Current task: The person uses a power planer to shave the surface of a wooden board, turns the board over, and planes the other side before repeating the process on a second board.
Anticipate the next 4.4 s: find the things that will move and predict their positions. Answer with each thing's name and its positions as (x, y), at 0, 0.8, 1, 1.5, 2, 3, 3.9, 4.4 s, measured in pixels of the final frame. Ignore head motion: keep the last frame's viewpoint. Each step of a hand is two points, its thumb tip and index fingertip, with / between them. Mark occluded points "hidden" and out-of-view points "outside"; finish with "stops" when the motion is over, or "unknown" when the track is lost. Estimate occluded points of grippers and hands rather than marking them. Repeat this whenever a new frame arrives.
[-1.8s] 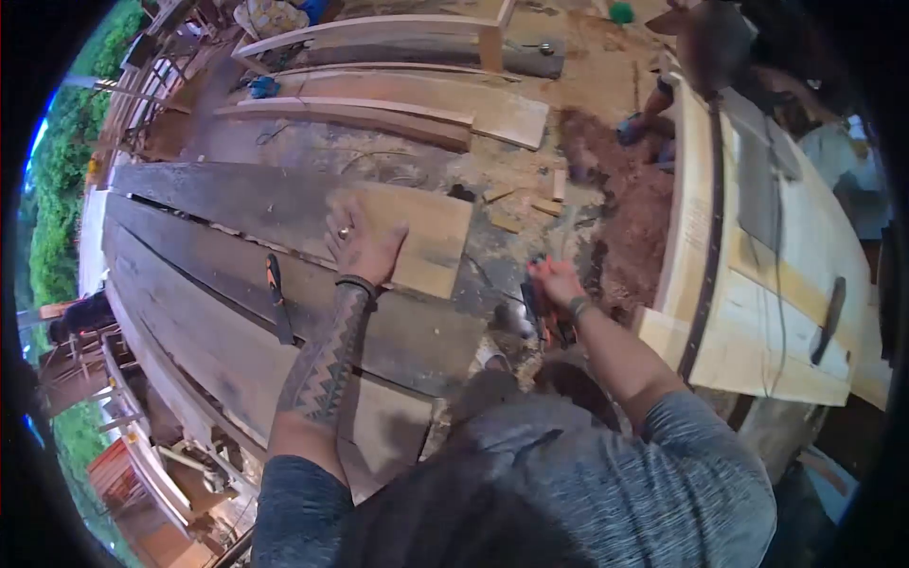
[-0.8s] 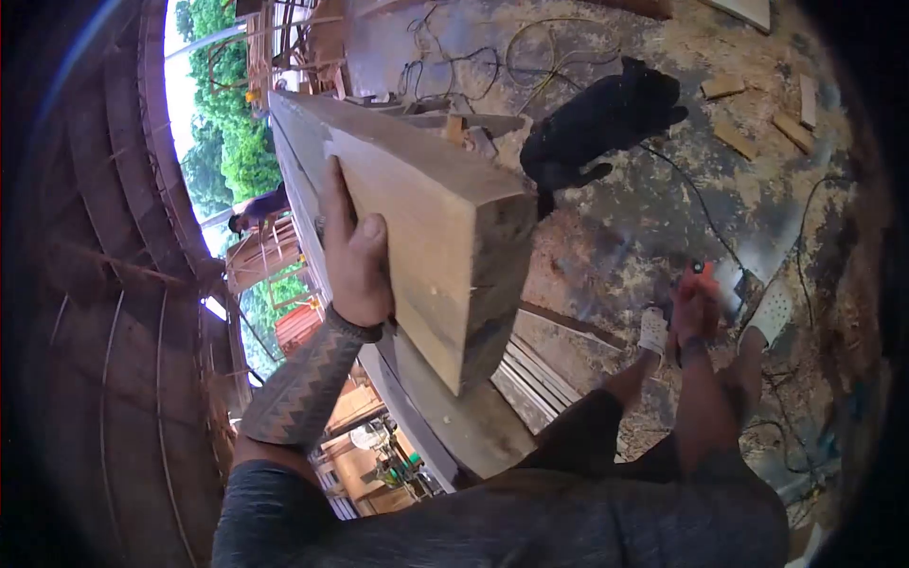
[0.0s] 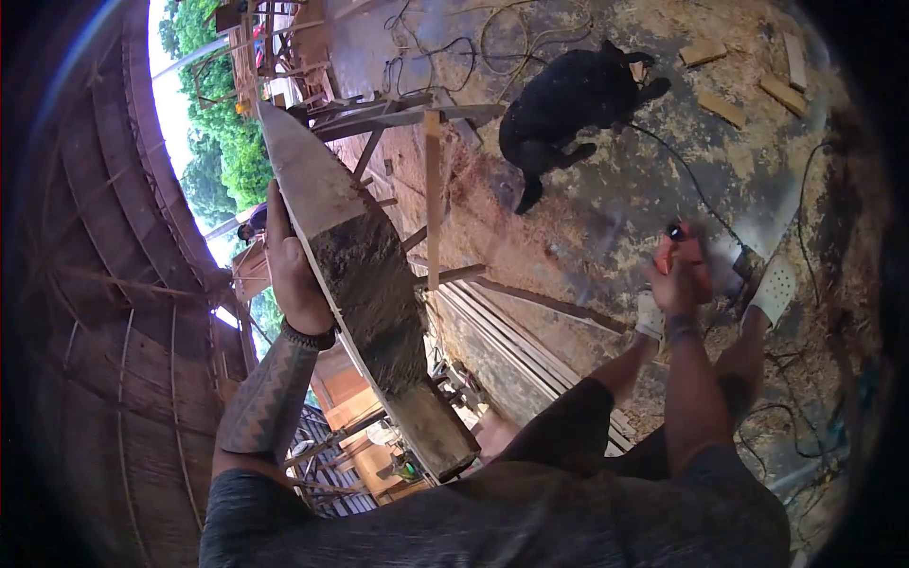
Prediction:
orange power planer: (683, 261) (671, 288) (649, 341) (235, 512) (194, 349) (198, 304) (203, 258) (214, 305)
black power cord: (689, 177) hidden hidden hidden hidden hidden (266, 255) hidden
left hand: (263, 260)/(294, 230) (313, 237)/(258, 198) (312, 240)/(264, 203) (300, 238)/(277, 202) (297, 261)/(281, 246) (296, 260)/(283, 250) (297, 267)/(283, 252) (297, 268)/(282, 254)
right hand: (648, 268)/(669, 259) (634, 281)/(659, 268) (603, 358)/(678, 287) (201, 566)/outside (162, 398)/(181, 362) (149, 367)/(171, 348) (175, 252)/(196, 228) (187, 321)/(201, 281)

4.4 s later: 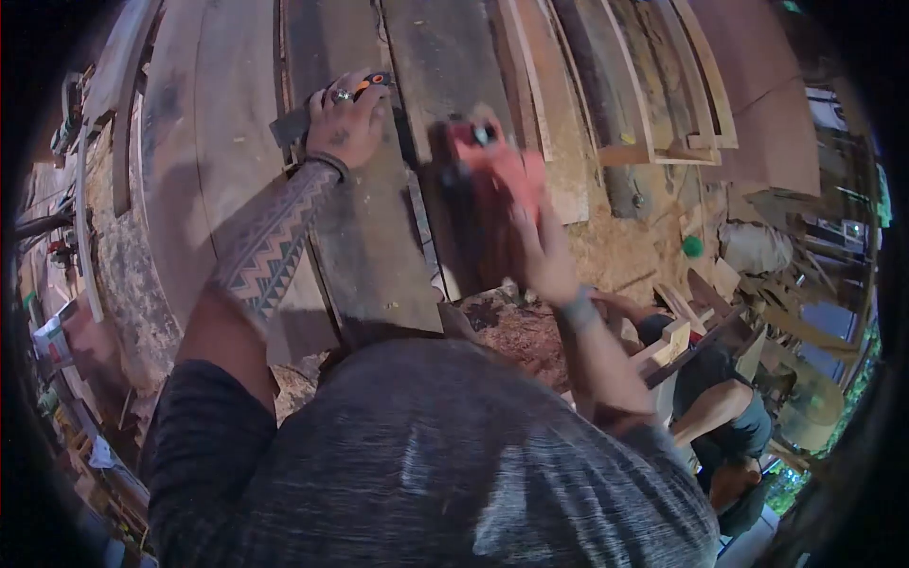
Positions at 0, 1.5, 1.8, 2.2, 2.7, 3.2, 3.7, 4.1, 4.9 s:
orange power planer: (490, 187) (473, 261) (486, 311) (461, 220) (424, 106) (476, 284) (420, 121) (474, 258) (431, 97)
scraper with orange and black handle: (331, 102) (321, 102) (321, 106) (323, 104) (307, 106) (309, 64) (306, 60) stops
black power cord: hidden hidden hidden hidden (465, 264) (460, 267) (456, 270) (465, 264) (482, 252)
left hand: (371, 113)/(382, 89) (358, 108)/(360, 86) (360, 109)/(363, 86) (357, 108)/(362, 88) (344, 100)/(347, 79) (328, 79)/(334, 52) (332, 76)/(333, 50) (329, 75)/(330, 50) (329, 71)/(327, 44)
right hand: (518, 207)/(516, 184) (492, 295)/(487, 283) (497, 367)/(497, 340) (478, 250)/(474, 237) (431, 62)/(431, 76) (489, 334)/(490, 310) (433, 99)/(432, 98) (499, 280)/(496, 256) (448, 69)/(447, 70)

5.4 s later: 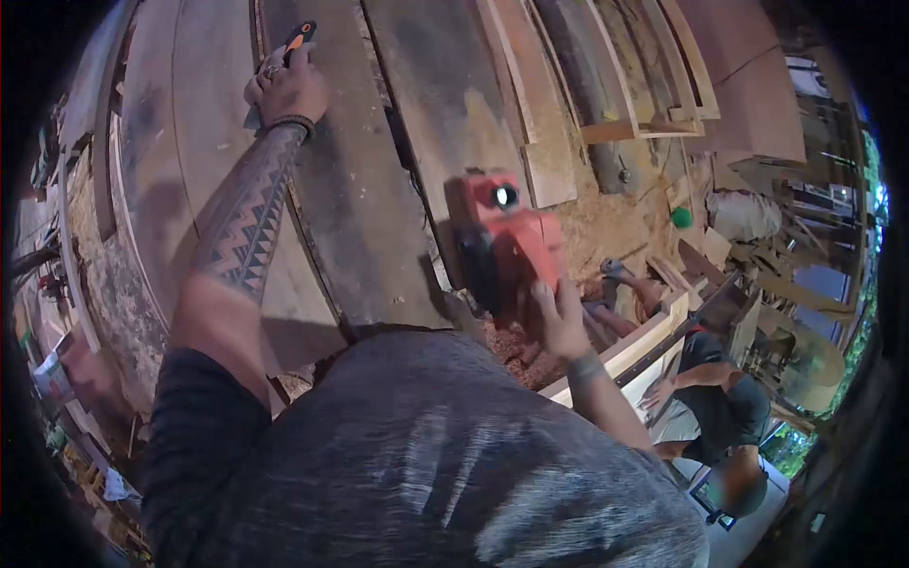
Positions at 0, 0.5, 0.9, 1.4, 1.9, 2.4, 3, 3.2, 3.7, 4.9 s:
orange power planer: (508, 244) (453, 101) (510, 277) (451, 78) (600, 335) (599, 273) (658, 285) (663, 275) (684, 197) (691, 50)
scraper with orange and black handle: (286, 54) (278, 60) (283, 58) (284, 56) (273, 81) stops
black power cord: (495, 243) (506, 248) (505, 244) (504, 240) (532, 358) hidden hidden hidden (659, 239) hidden
left hand: (310, 72)/(306, 48) (308, 69)/(306, 45) (312, 71)/(307, 50) (311, 70)/(306, 49) (355, 99)/(345, 68) (476, 204)/(483, 153) (516, 179)/(532, 135) (522, 187)/(518, 145) (572, 187)/(568, 172) (662, 29)/(658, 9)
right hand: (534, 282)/(530, 265) (476, 77)/(469, 84) (530, 322)/(528, 298) (470, 46)/(462, 58) (641, 327)/(630, 317) (607, 262)/(601, 252) (667, 278)/(658, 274) (676, 262)/(669, 260) (686, 202)/(683, 191) (702, 72)/(685, 48)

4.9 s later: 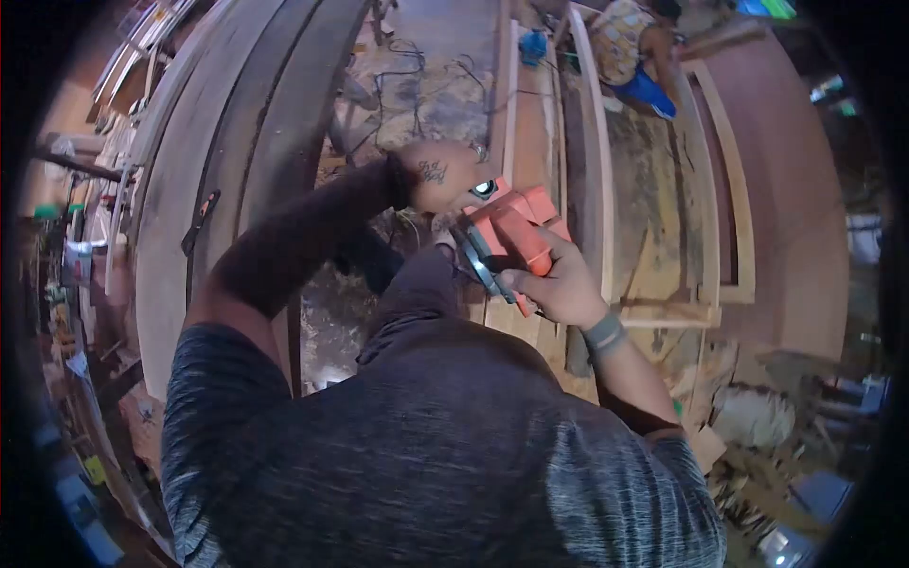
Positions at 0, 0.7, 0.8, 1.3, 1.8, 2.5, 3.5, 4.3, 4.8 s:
orange power planer: (508, 239) (406, 40) (398, 31) (391, 4) outside outside outside (314, 22) (312, 23)
black power cord: hidden hidden hidden (401, 24) (395, 3) (418, 29) (409, 100) (420, 132) (412, 158)
left hand: (478, 207)/(488, 173) (385, 50)/(387, 42) (379, 46)/(381, 39) (364, 18)/(347, 12) (401, 43)/(383, 46) (399, 142)/(380, 149) (477, 168)/(492, 174) (468, 219)/(477, 229) (456, 224)/(458, 232)
right hand: (507, 278)/(508, 235) (416, 39)/(407, 36) (411, 30)/(402, 33) outside outside unknown

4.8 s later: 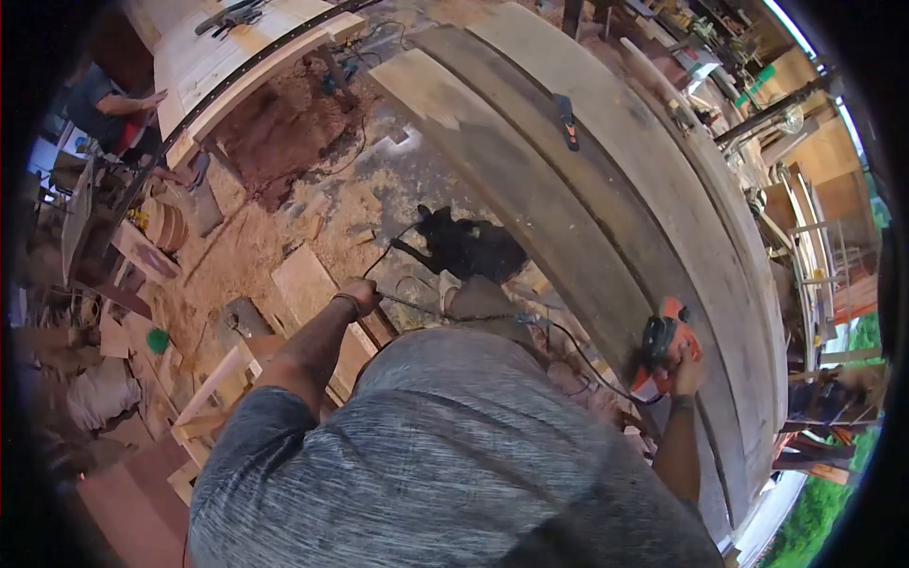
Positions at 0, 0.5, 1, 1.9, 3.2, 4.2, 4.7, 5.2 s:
black power cord: (462, 319) (464, 310) (477, 316) (475, 299) (539, 343) (437, 306) (425, 323) (362, 257)
left hand: (378, 299)/(373, 295) (378, 283)/(371, 282) (379, 295)/(376, 295) (425, 226)/(428, 217) (510, 277)/(522, 259) (374, 238)/(360, 240) (361, 290)/(349, 286) (357, 330)/(345, 342)

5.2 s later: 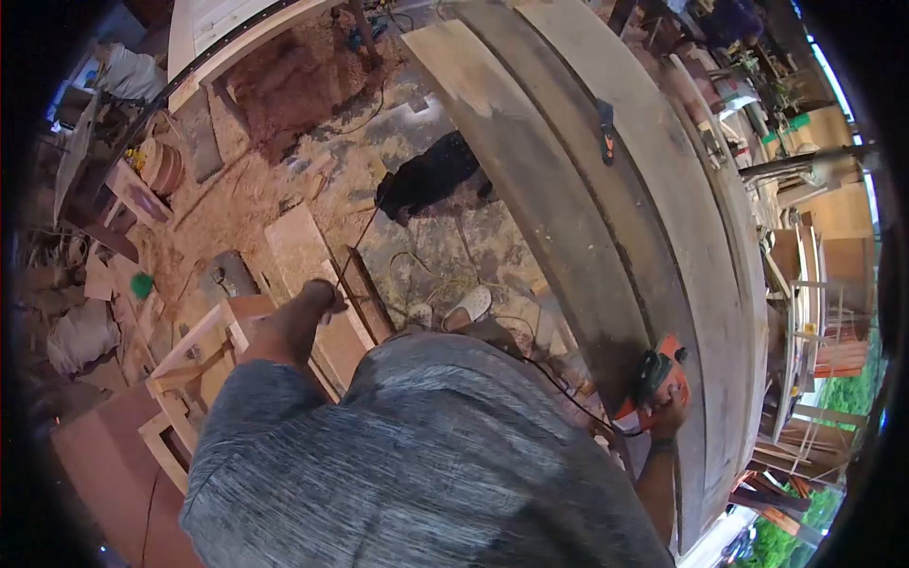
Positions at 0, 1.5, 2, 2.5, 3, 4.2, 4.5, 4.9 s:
orange power planer: (655, 381) (658, 351) (655, 352) (654, 355) (655, 353) (663, 385) (644, 493) (556, 563)
black power cord: (362, 234) (376, 281) (541, 347) (371, 285) (399, 290) (506, 355) (608, 483) (584, 502)
left hand: (346, 311)/(332, 321) (368, 389)/(367, 394) (361, 393)/(358, 394) (366, 404)/(364, 406) (360, 416)/(357, 418) (370, 374)/(362, 369) (438, 363)/(429, 353) (542, 407)/(539, 394)
right hand: (676, 385)/(676, 376) (684, 343)/(679, 344) (682, 344)/(679, 343) (685, 344)/(679, 343) (684, 343)/(680, 341) (669, 390)/(670, 384) (654, 498)/(654, 487) (563, 552)/(564, 551)

